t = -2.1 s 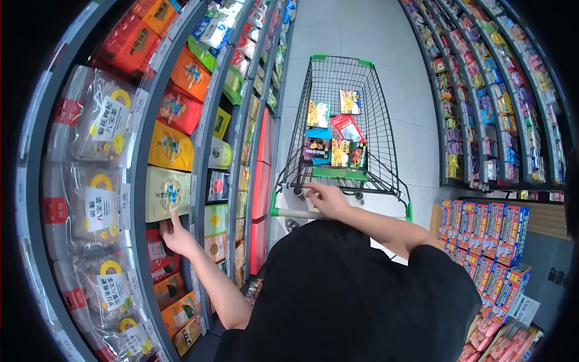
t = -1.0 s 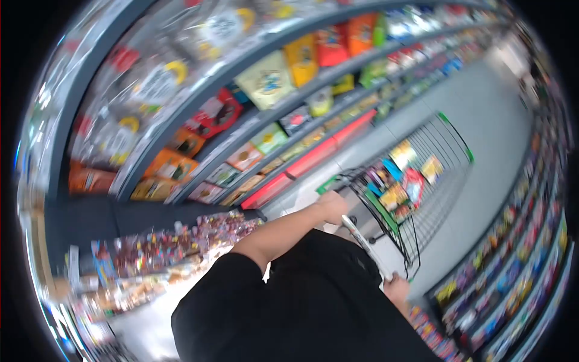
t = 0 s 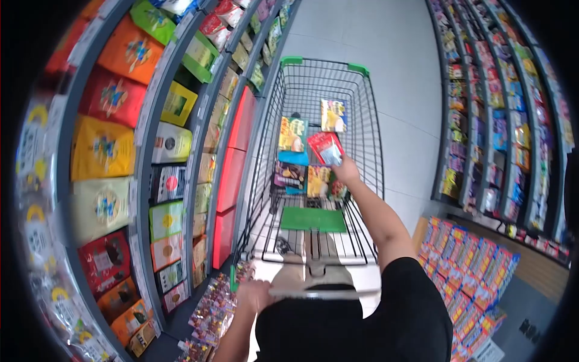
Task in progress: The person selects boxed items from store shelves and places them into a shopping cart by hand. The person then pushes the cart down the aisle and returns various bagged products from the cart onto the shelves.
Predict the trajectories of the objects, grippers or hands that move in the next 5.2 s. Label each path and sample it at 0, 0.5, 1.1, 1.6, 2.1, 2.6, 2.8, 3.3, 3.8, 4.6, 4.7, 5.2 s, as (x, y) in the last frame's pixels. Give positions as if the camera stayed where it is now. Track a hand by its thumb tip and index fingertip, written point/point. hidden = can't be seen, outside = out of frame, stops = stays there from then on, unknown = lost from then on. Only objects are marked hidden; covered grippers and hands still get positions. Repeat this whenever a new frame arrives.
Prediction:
black wire shopping cart with green trim: (317, 172) (317, 154) (302, 180) stops
red tea pouch: (327, 148) (324, 146) (272, 255) (214, 330) (202, 329) (186, 325) (194, 331) (188, 316) (133, 293) (114, 263) stops
left hand: (279, 295)/(268, 289) (275, 286)/(268, 284) (222, 266)/(234, 245) (160, 336)/(173, 329) (156, 330)/(176, 317) (149, 339)/(145, 322) (145, 339)/(148, 325) (149, 336)/(142, 311) (125, 308)/(126, 296) (116, 269)/(111, 264) (115, 275)/(109, 271) (133, 296)/(126, 297)
right hand: (334, 162)/(339, 158) (336, 155)/(340, 151) (275, 268)/(255, 262) outside/(220, 341) (216, 361)/(199, 346) (201, 345)/(188, 331) (213, 356)/(203, 330) (205, 340)/(196, 319) (139, 311)/(123, 293) (120, 272)/(113, 266) (128, 279)/(118, 275) (245, 264)/(237, 259)

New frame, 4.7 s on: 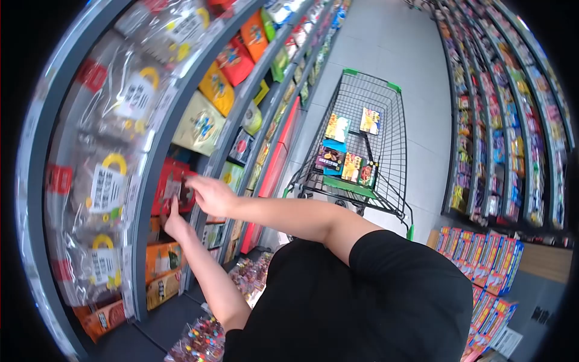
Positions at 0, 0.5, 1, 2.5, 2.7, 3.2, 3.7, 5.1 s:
black wire shopping cart with green trim: (357, 149) (357, 149) (363, 147) (364, 178) (360, 201) (354, 252) (346, 293) (366, 199)
left hand: (175, 196)/(166, 194) (199, 210)/(188, 210) (309, 217)/(308, 213) (324, 253)/(321, 250) (323, 276)/(321, 272) (314, 320)/(312, 316) (307, 353)/(306, 349) (315, 277)/(312, 273)
right hand: (199, 193)/(190, 185) (323, 190)/(317, 186) (389, 225)/(389, 225) (396, 263)/(402, 258) (395, 277)/(401, 274) (382, 319)/(387, 316) (369, 348)/(375, 345) (388, 284)/(392, 282)

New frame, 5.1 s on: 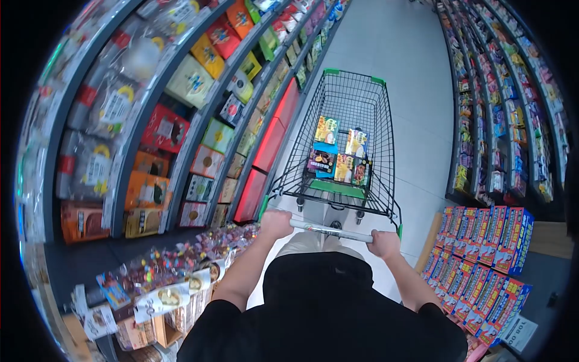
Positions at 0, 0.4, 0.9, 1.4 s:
black wire shopping cart with green trim: (344, 149) (346, 106) (354, 95) (355, 92)
left hand: (289, 225)/(286, 220) (295, 174)/(292, 172) (304, 148)/(300, 142) (305, 129)/(303, 126)
right hand: (371, 241)/(376, 240) (364, 187)/(374, 191) (345, 107)/(349, 111) (346, 105)/(351, 107)

